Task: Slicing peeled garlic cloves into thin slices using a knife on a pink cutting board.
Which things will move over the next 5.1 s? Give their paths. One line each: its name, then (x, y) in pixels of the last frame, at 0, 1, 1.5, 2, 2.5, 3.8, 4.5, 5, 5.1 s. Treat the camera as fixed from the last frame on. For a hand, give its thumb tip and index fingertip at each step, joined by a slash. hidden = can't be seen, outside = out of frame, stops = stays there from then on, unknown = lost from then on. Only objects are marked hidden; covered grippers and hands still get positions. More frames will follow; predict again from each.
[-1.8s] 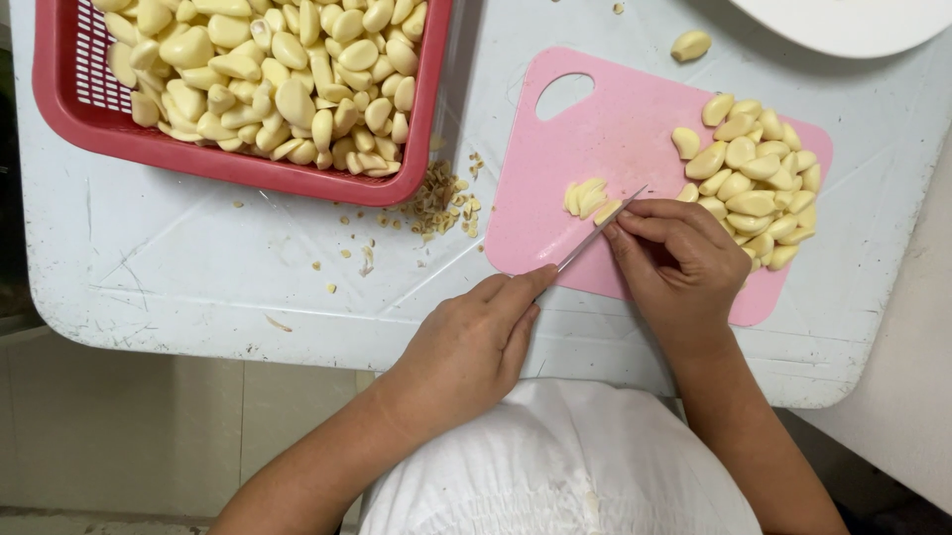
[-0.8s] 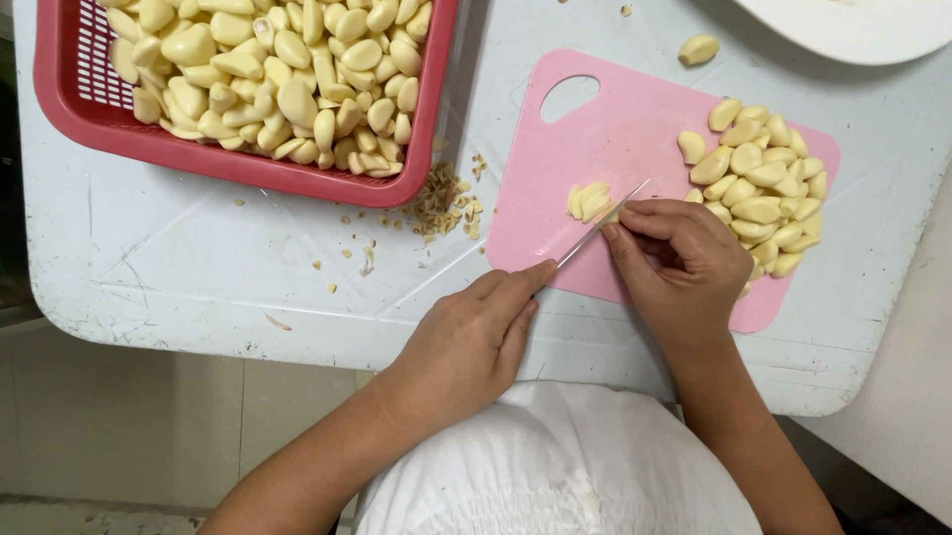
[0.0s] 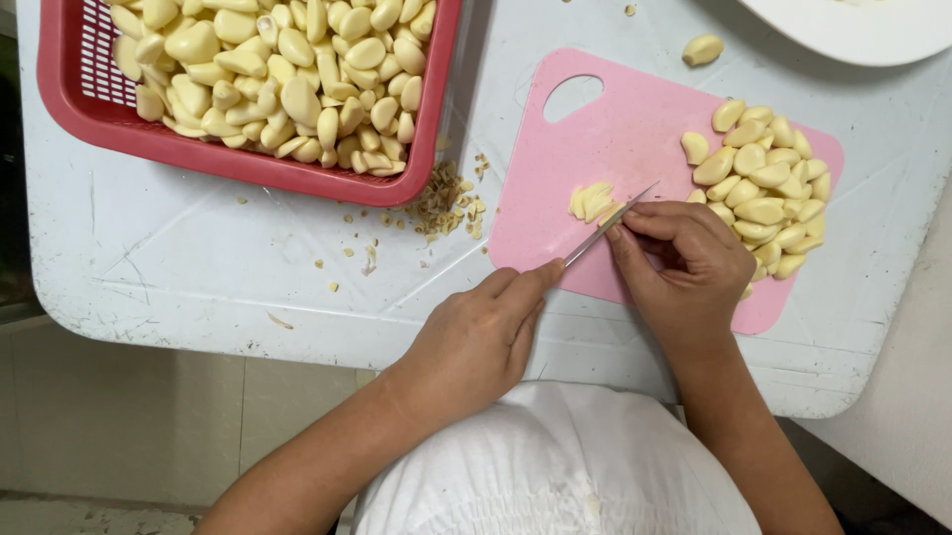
small knife: (586, 245) (584, 243) (588, 237) (585, 253) (590, 245) (584, 257) (592, 244) (607, 227) (606, 226)
left hand: (535, 300)/(559, 273) (536, 293)/(556, 269) (542, 285)/(562, 260) (536, 306)/(558, 279) (541, 296)/(562, 271) (538, 306)/(559, 276) (546, 293)/(565, 265) (563, 274)/(582, 246) (561, 279)/(581, 249)

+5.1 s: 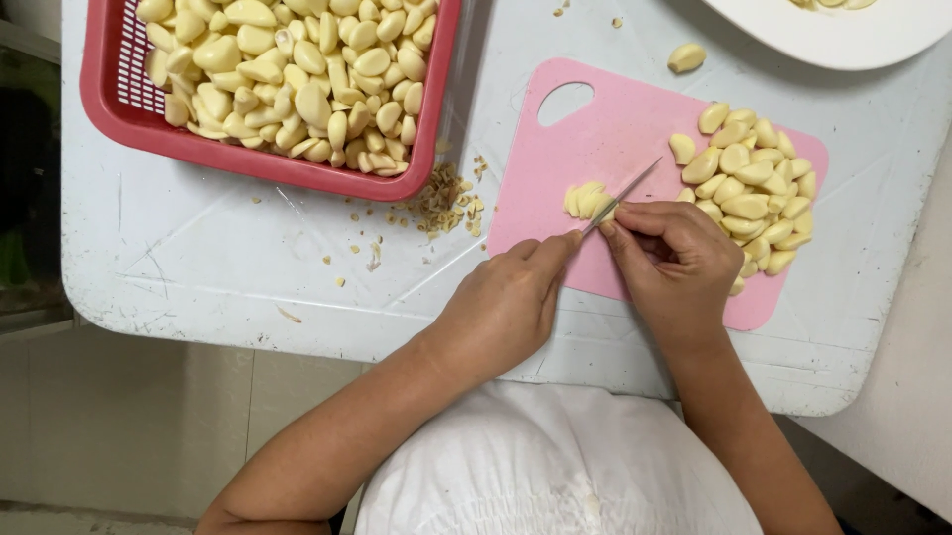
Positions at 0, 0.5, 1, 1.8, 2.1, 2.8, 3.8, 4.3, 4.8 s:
small knife: (597, 221) (574, 253) (571, 254) (590, 233) (599, 223) (577, 254) (589, 235) (588, 236) (569, 250)
left hand: (554, 271)/(574, 245) (530, 300)/(550, 273) (525, 297)/(546, 271) (549, 278)/(569, 252) (556, 275)/(577, 246) (532, 304)/(551, 276) (548, 279)/(567, 255) (546, 282)/(565, 256) (531, 290)/(550, 260)

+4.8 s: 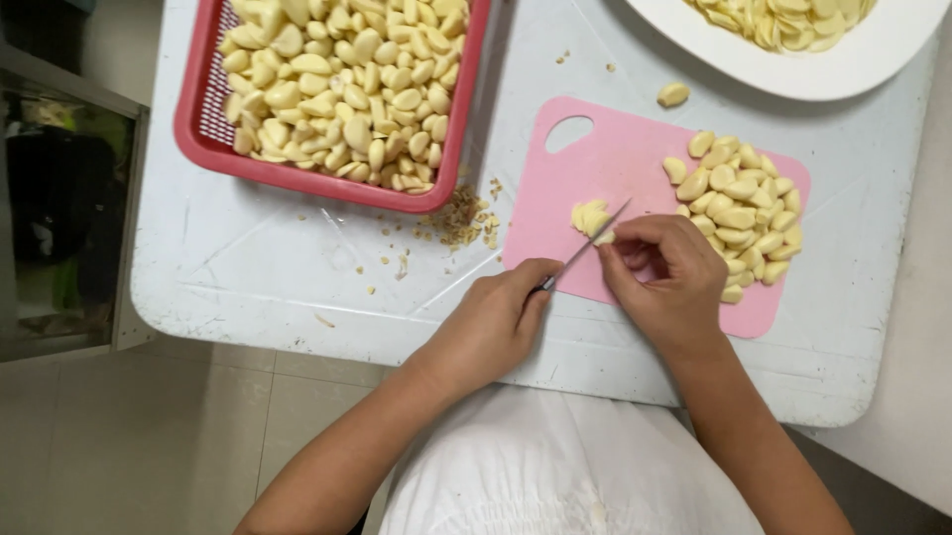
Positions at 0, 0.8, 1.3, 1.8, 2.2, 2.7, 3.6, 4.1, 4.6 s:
small knife: (576, 256) (573, 257) (574, 252) (582, 253) (580, 253) (590, 248) stops
peeled garlic clove: (604, 236) (591, 216) (591, 216) (591, 216) (591, 216) hidden hidden hidden hidden
peeled garlic clove: (672, 95) (665, 142) (660, 172) (624, 221) stops
right hand: (600, 240)/(618, 232) (600, 93)/(573, 65) (660, 188)/(649, 166) (621, 232)/(631, 219) (617, 232)/(628, 222) stops

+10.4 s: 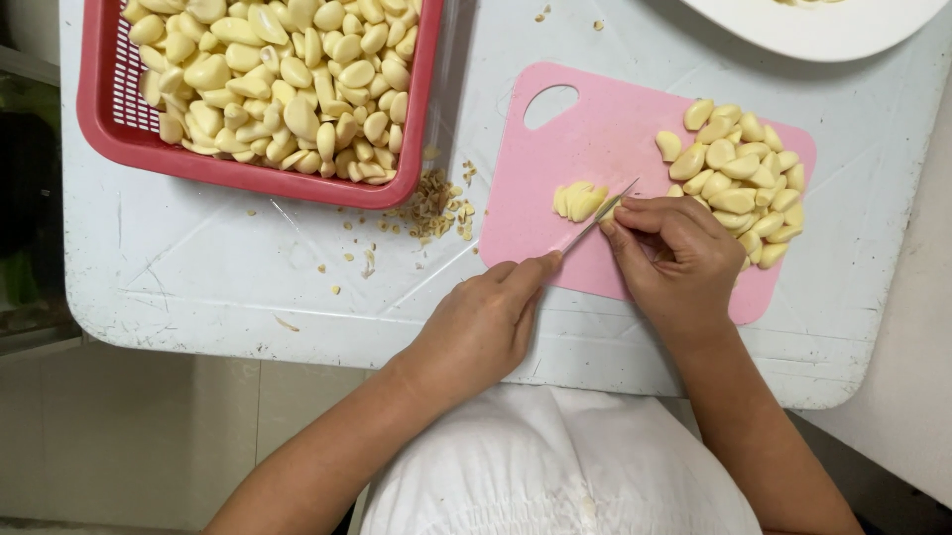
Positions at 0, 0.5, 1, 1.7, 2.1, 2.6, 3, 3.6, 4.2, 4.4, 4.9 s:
small knife: (577, 238) (571, 242) (574, 251) (590, 234) (597, 225) (576, 249) (569, 256) (582, 242) (596, 226) (584, 236) (574, 257)
left hand: (535, 287)/(556, 263) (532, 291)/(552, 267) (525, 304)/(549, 276) (548, 287)/(570, 259) (550, 286)/(573, 255) (531, 304)/(551, 277) (522, 311)/(544, 281) (539, 293)/(559, 269) (554, 280)/(576, 250) (541, 296)/(563, 268) (529, 309)/(550, 280)

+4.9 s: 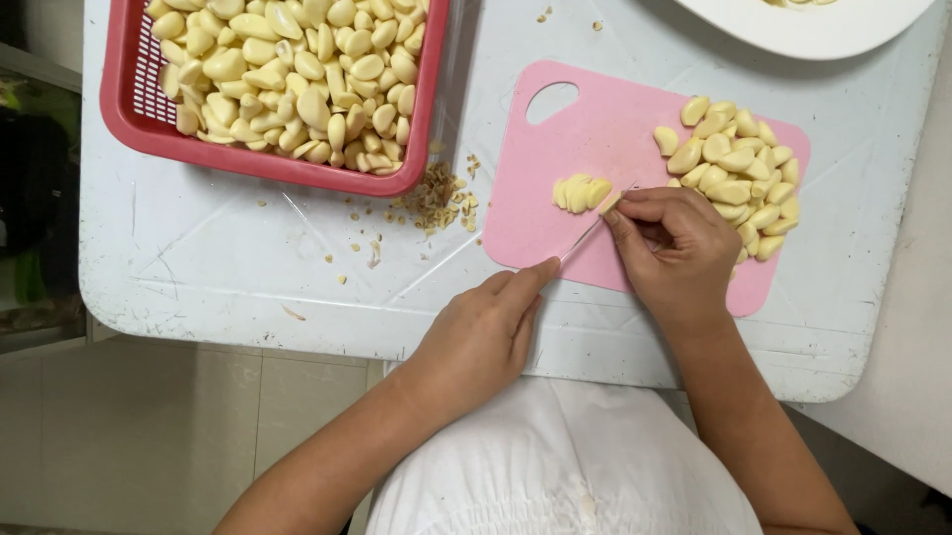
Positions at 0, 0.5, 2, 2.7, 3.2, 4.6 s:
small knife: (577, 244) (579, 239) (559, 249) (564, 243) (567, 240) (582, 224)
peeled garlic clove: (608, 202) (609, 201) (589, 192) stops
peeled garlic clove: (665, 140) (665, 140) (665, 140) (658, 142) (616, 200) (604, 205)
left hand: (533, 294)/(553, 268) (535, 291)/(554, 265) (530, 277)/(537, 234) (532, 282)/(544, 241) (535, 277)/(548, 235) (541, 271)/(562, 251)
right hand: (610, 206)/(623, 204) (612, 208)/(623, 204) (593, 205)/(599, 194) (662, 160)/(663, 138) (610, 219)/(606, 214) (607, 211)/(612, 209)

